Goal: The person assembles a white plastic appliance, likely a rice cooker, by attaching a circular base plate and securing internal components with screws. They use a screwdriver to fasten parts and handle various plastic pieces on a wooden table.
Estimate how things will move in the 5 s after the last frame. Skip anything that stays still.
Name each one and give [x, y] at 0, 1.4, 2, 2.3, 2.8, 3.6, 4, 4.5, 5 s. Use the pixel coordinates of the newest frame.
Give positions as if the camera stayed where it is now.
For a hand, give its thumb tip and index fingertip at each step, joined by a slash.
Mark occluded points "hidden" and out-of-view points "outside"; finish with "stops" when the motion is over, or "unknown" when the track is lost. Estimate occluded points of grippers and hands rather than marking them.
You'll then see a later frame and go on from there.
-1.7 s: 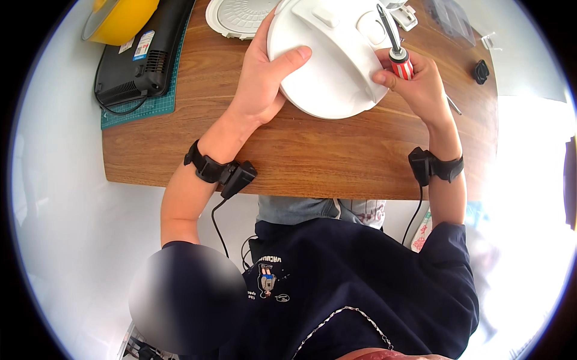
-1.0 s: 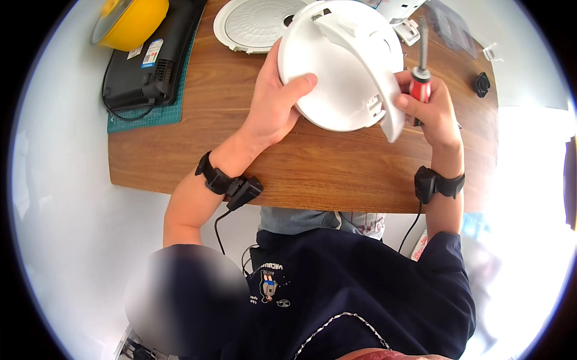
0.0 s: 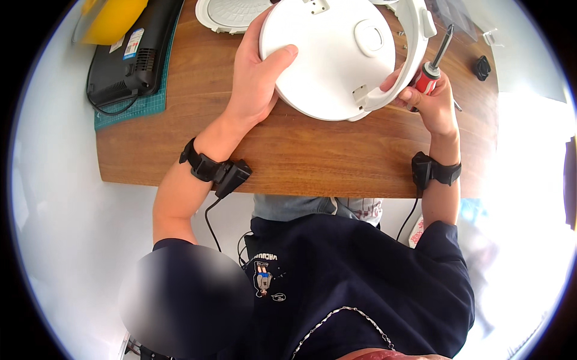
round white plastic cooker lid: [327, 54] [334, 55] [336, 55] [336, 52] [345, 47] [356, 55] [348, 53] [340, 58] [346, 38]
curved white lid handle: [416, 47] [381, 44] [378, 53] [391, 56] [375, 55] [379, 48] [370, 48] [338, 60] [329, 50]
red stars-and-stripes screwdriver: [429, 74] [415, 81] [410, 90] [420, 95] [420, 94] [415, 79] [408, 73] [444, 66] [422, 64]
left hand: [294, 48]/[281, 11] [308, 61]/[289, 1] [315, 6]/[317, 1] [308, 7]/[311, 1] [318, 4]/outside [340, 1]/outside outside [295, 10]/[299, 8] [314, 40]/outside
right hand: [402, 94]/[395, 73] [380, 99]/[380, 76] [378, 106]/[375, 84] [386, 108]/[381, 85] [389, 105]/[383, 83] [381, 87]/[384, 67] [376, 81]/[381, 62] [425, 52]/[423, 46] [402, 67]/[406, 44]

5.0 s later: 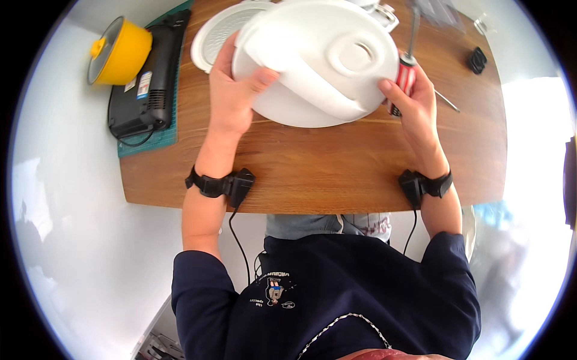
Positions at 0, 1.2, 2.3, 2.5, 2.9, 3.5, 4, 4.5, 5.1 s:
round white plastic cooker lid: [316, 63] [315, 58] [329, 121] [330, 130] stops
red stars-and-stripes screwdriver: [406, 70] [340, 134] [398, 70] [388, 78] stops
small metal screw: hidden [380, 44] [380, 44] [380, 44] [380, 44] hidden hidden [367, 19] [367, 30]
left hand: [277, 75]/[259, 31] [242, 51]/[278, 39] [277, 62]/[303, 75] [286, 69]/[305, 87] [289, 72]/[304, 93] [294, 73]/[305, 88] [295, 72]/[309, 82] [300, 74]/[305, 75] [360, 35]/[371, 13]
right hand: [379, 79]/[383, 54] [349, 127]/[333, 112] [389, 77]/[399, 67] [380, 90]/[389, 77] [385, 79]/[390, 73] [388, 43]/[385, 43] [387, 40]/[385, 38] [379, 25]/[376, 20] [377, 23]/[370, 22]

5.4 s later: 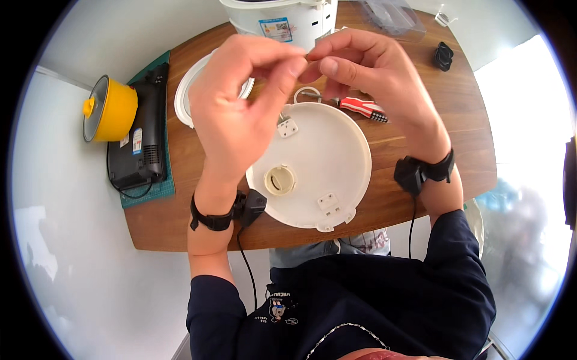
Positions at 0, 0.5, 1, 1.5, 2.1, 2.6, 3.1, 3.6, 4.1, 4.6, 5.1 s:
red stars-and-stripes screwdriver: [350, 104] [348, 102] [344, 46] [323, 60] [326, 59] [329, 63] [328, 71] [299, 18] [351, 12] [352, 38] [329, 72]
small metal screw: [306, 57] [256, 34] [224, 32] [235, 34] [233, 33] [240, 34] [231, 37] [224, 34] [219, 32] [262, 92] [281, 123]
left hand: [293, 64]/[294, 51] [239, 40]/[251, 37] [211, 32]/[229, 23] [219, 35]/[243, 24] [220, 39]/[242, 29] [227, 35]/[247, 29] [218, 39]/[242, 29] [152, 57]/[166, 41] [218, 65]/[226, 26] [276, 131]/[276, 112] [277, 130]/[282, 115]
right hand: [321, 69]/[315, 66] [359, 106]/[360, 97] [343, 59]/[337, 38] [326, 75]/[318, 50] [326, 75]/[317, 51] [331, 76]/[320, 52] [330, 80]/[313, 58] [390, 32]/outside [415, 12]/outside [407, 11]/outside [361, 32]/outside

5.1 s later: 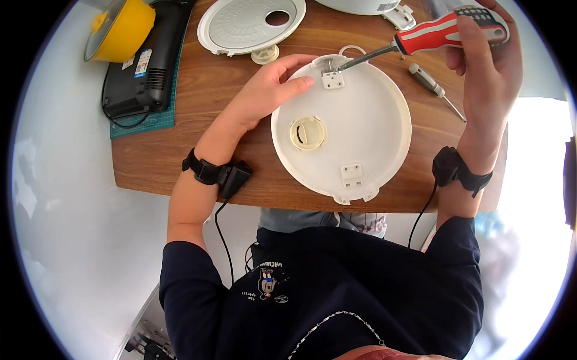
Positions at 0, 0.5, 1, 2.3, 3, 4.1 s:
red stars-and-stripes screwdriver: [418, 39] [392, 49] [388, 51] [385, 49] [391, 44] [390, 51]
small metal screw: [336, 70] [341, 82] [346, 81] [349, 80] hidden [378, 83]
left hand: [314, 80]/[321, 66] [329, 82]/[331, 68] [332, 82]/[339, 74] [334, 82]/[342, 72] [339, 82]/[346, 68] [331, 80]/[340, 73]
right hand: [462, 20]/outside [414, 29]/outside [410, 35]/outside [383, 56]/outside [379, 53]/outside [366, 44]/outside

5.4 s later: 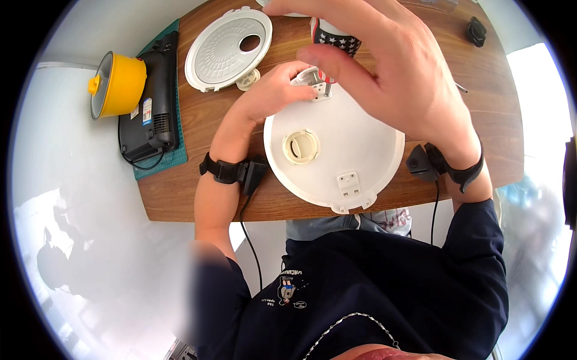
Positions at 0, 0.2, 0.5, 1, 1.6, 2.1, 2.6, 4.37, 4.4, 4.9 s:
red stars-and-stripes screwdriver: [332, 52] [330, 60] [331, 44] [325, 45] [410, 5] [380, 31] [377, 21] [428, 52] [426, 52] [413, 52]
small metal screw: hidden hidden hidden hidden [383, 43] hidden hidden [347, 69] stops
left hand: [318, 91]/[328, 74] [318, 92]/[328, 76] [316, 92]/[324, 75] [315, 91]/[322, 75] [316, 95]/[323, 84] [311, 85]/[324, 73] [313, 77]/[322, 69] [331, 70]/[330, 74] stops
right hand: [328, 52]/outside [326, 67]/outside [321, 45]/outside [311, 52]/[292, 13] [396, 14]/outside [389, 39]/[379, 29] [373, 30]/[371, 23] unknown

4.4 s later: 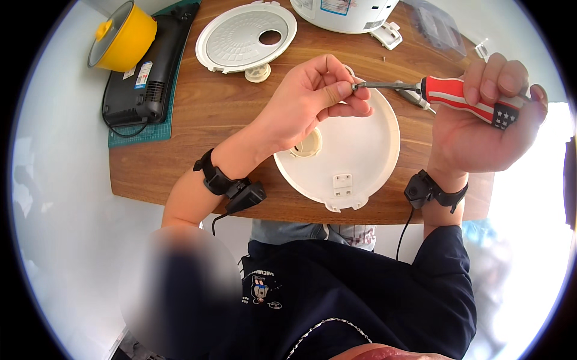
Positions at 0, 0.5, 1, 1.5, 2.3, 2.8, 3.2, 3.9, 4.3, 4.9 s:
round white plastic cooker lid: [336, 142] [336, 142] [336, 142] [336, 142] [332, 112] [334, 102] [335, 96] [334, 96] [334, 96] hidden
red stars-and-stripes screwdriver: [442, 91] [430, 88] [421, 40] [427, 38] [430, 44] [437, 74] [403, 100] [376, 101] [381, 115] [378, 127]
small metal screw: hidden hidden [336, 98] [336, 98] [333, 72] [331, 63] [334, 57] [333, 57] [333, 57] hidden
small metal screw: [354, 87] [352, 85] [327, 49] [329, 45] [338, 61] [360, 104] [356, 133] [347, 133] stops
left hand: [349, 83]/[347, 87] [347, 81]/[347, 84] [324, 52]/[324, 46] [315, 48]/[317, 39] [295, 68]/[299, 70] [293, 68]/[295, 56] [280, 59]/[292, 52] stops
right hand: [539, 108]/[515, 98] [526, 99]/[503, 76] [496, 36]/[503, 22] [506, 38]/[502, 23] [498, 28]/[491, 16] [493, 36]/[490, 23] [405, 65]/[416, 36] [357, 84]/[371, 48] [385, 109]/[372, 71] [382, 136]/[367, 106]

